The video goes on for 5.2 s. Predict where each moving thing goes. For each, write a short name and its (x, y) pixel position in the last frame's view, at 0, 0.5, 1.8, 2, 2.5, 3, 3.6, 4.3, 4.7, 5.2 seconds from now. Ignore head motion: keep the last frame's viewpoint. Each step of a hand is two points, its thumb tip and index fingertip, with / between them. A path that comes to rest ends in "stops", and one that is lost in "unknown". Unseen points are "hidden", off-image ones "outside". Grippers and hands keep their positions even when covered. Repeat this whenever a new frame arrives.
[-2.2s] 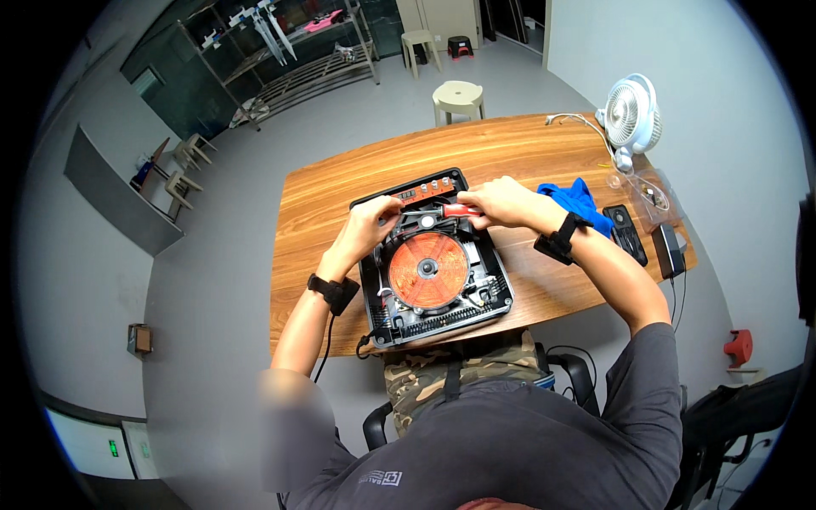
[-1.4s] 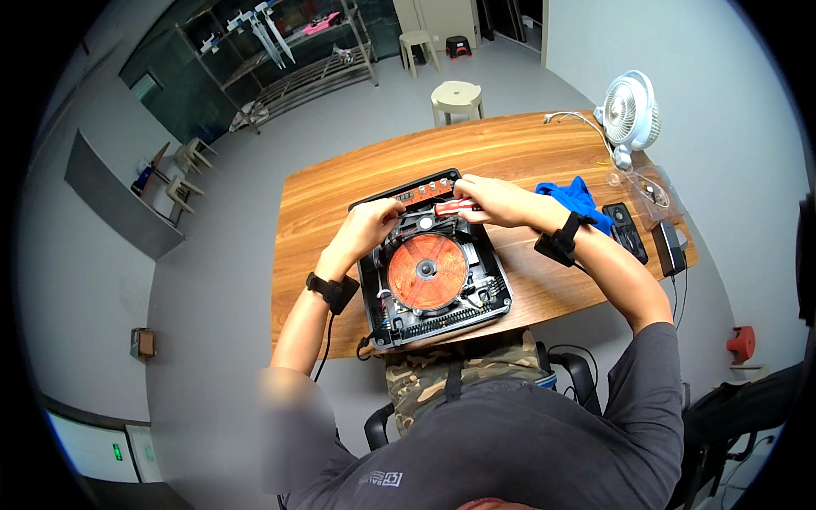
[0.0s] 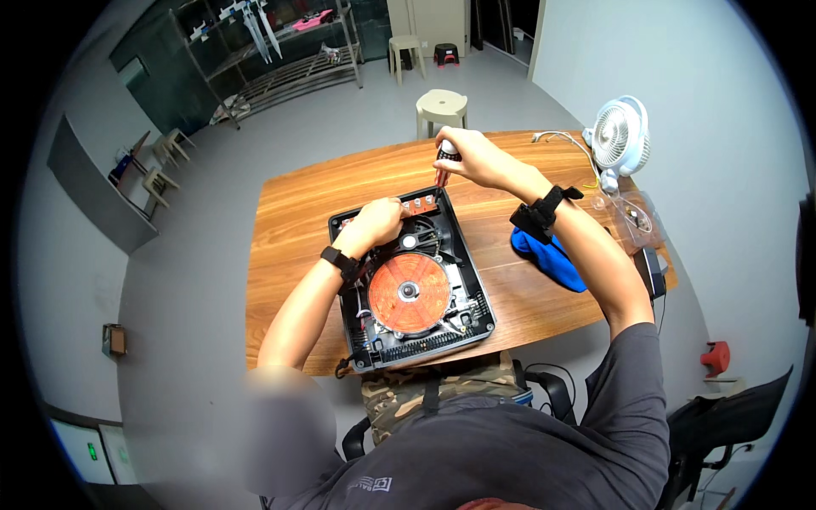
right hand: (436, 164)/(441, 146) (433, 165)/(438, 148) (427, 153)/(444, 147) (436, 154)/(437, 149) (441, 157)/(456, 143) (425, 149)/(439, 143) (424, 153)/(428, 144) (429, 166)/(427, 152) (435, 162)/(439, 149) (427, 162)/(437, 150)

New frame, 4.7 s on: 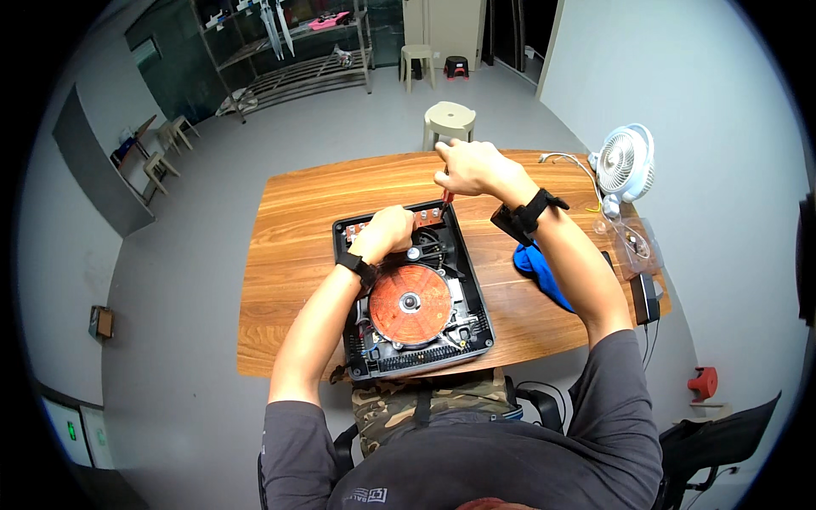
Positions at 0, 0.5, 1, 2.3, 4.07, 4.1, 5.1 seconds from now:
left hand: (400, 237)/(409, 230) (400, 237)/(407, 233) (401, 236)/(408, 232) (401, 237)/(409, 232) (307, 296)/(305, 290) (307, 296)/(306, 290) (333, 263)/(338, 252)
right hand: (446, 175)/(451, 162) (438, 175)/(449, 163) (432, 179)/(439, 171) (434, 178)/(445, 170) (434, 180)/(449, 177) (436, 179)/(450, 177) (445, 179)/(459, 181)

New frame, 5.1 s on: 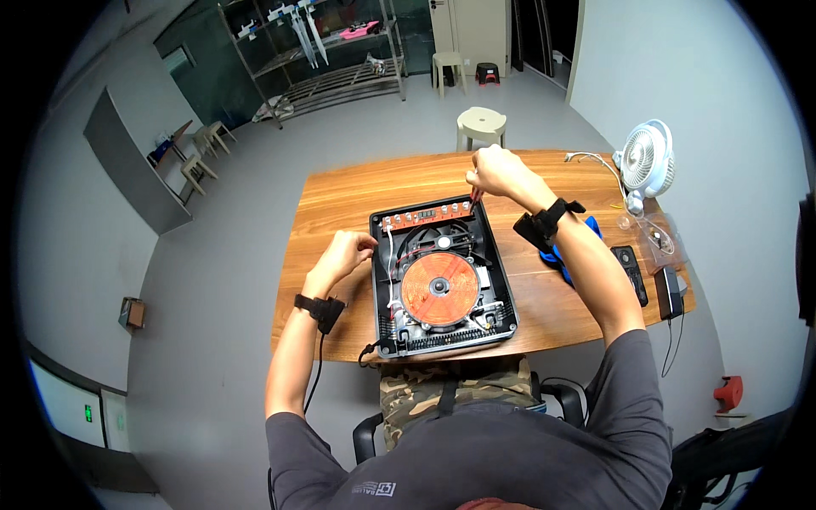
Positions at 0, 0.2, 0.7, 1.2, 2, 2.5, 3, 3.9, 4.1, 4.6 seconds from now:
red-handled screwdriver: (476, 193) (476, 192) (446, 191) (440, 207) (441, 208) (443, 207) (448, 205) (450, 205) (470, 185) (486, 173)
left hand: (368, 252)/(373, 242) (371, 240)/(375, 229) (403, 231)/(404, 217) (409, 235)/(414, 218) (411, 235)/(417, 220) (414, 235)/(421, 216) (413, 235)/(420, 214) (414, 234)/(413, 223) (414, 229)/(413, 210) (440, 222)/(450, 204)
right hand: (473, 173)/(486, 176) (472, 170)/(486, 172) (452, 172)/(461, 171) (447, 191)/(454, 190) (446, 193)/(455, 191) (450, 193)/(458, 190) (456, 190)/(463, 189) (458, 190)/(465, 188) (473, 170)/(484, 166) (482, 158)/(493, 151)

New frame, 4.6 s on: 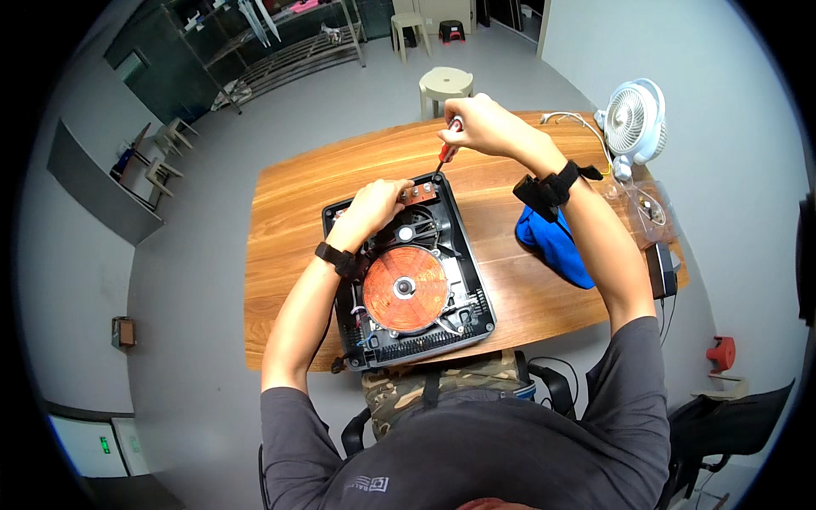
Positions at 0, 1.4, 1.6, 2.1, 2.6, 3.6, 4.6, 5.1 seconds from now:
red-handled screwdriver: (447, 150) (426, 158) stops
right hand: (441, 134)/(454, 123) (415, 142)/(415, 132) (404, 135)/(411, 133) (404, 133)/(428, 144) (413, 134)/(424, 141) (412, 132)/(409, 124) (428, 137)/(424, 128) (415, 133)/(417, 131)

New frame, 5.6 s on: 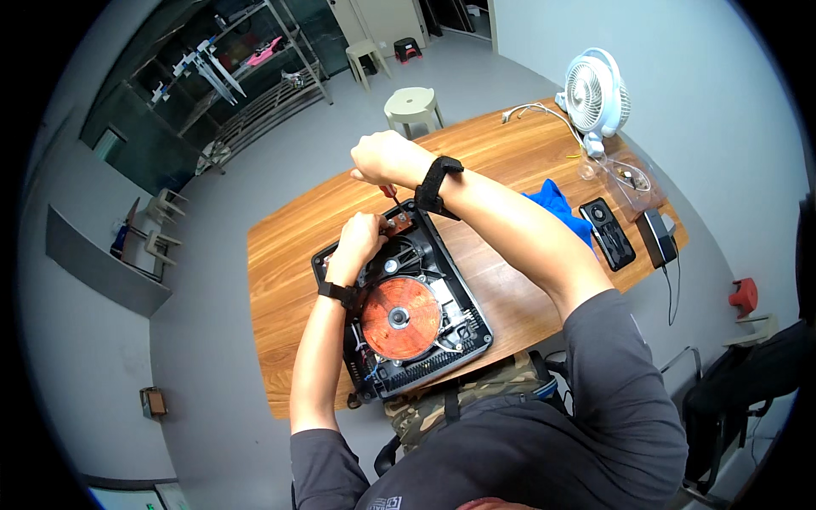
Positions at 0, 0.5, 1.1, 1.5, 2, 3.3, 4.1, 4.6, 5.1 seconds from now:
red-handled screwdriver: (389, 191) (393, 191) (386, 189) (390, 190) (392, 185) (388, 204) (451, 178) (473, 208) (480, 227)
left hand: (383, 239)/(384, 228) (383, 239)/(387, 229) (385, 238)/(388, 228) (383, 238)/(385, 227) (385, 238)/(387, 228) (333, 266)/(337, 255) (332, 277)/(343, 262) (309, 305)/(311, 300) (346, 340)/(340, 343)
right hand: (364, 174)/(371, 166) (374, 167)/(381, 172) (372, 169)/(371, 169) (383, 174)/(383, 170) (384, 168)/(384, 166) (380, 184)/(386, 189) (452, 167)/(471, 161) (479, 208)/(495, 204) (487, 237)/(499, 224)

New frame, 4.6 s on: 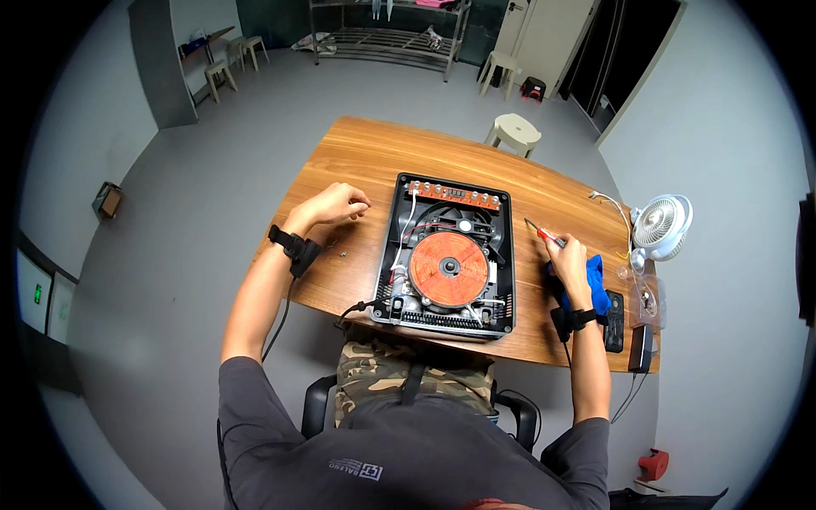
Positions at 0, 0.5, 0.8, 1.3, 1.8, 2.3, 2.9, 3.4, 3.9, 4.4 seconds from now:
red-handled screwdriver: (544, 235) (535, 252) (537, 254) (536, 258) (536, 258) (536, 258) (536, 258) (536, 258) (536, 258) hidden
black induction cooker base with copper coil: (450, 258) (450, 258) (450, 258) (450, 258) (450, 258) (450, 258) (450, 258) (447, 259) (451, 253) (545, 253)
black power cord: (352, 310) (352, 310) (363, 316) (383, 325) (394, 326) (392, 335) (386, 343) (380, 347) (384, 341) (465, 344)
left hand: (365, 206)/(366, 205) (382, 256)/(372, 256) (377, 303)/(369, 292) (387, 331)/(388, 314) (395, 332)/(386, 327) (393, 342)/(384, 339) (394, 306)/(384, 294) (392, 301)/(374, 243) (392, 301)/(383, 248) (481, 301)/(482, 256)
right hand: (547, 238)/(556, 245) (532, 263)/(545, 262) (532, 266)/(548, 267) (466, 278)/(467, 269) (421, 310)/(411, 300) (409, 308)/(407, 302) (503, 260)/(505, 250) (498, 265)/(511, 274) (509, 259)/(514, 265) (602, 250)/(611, 263)

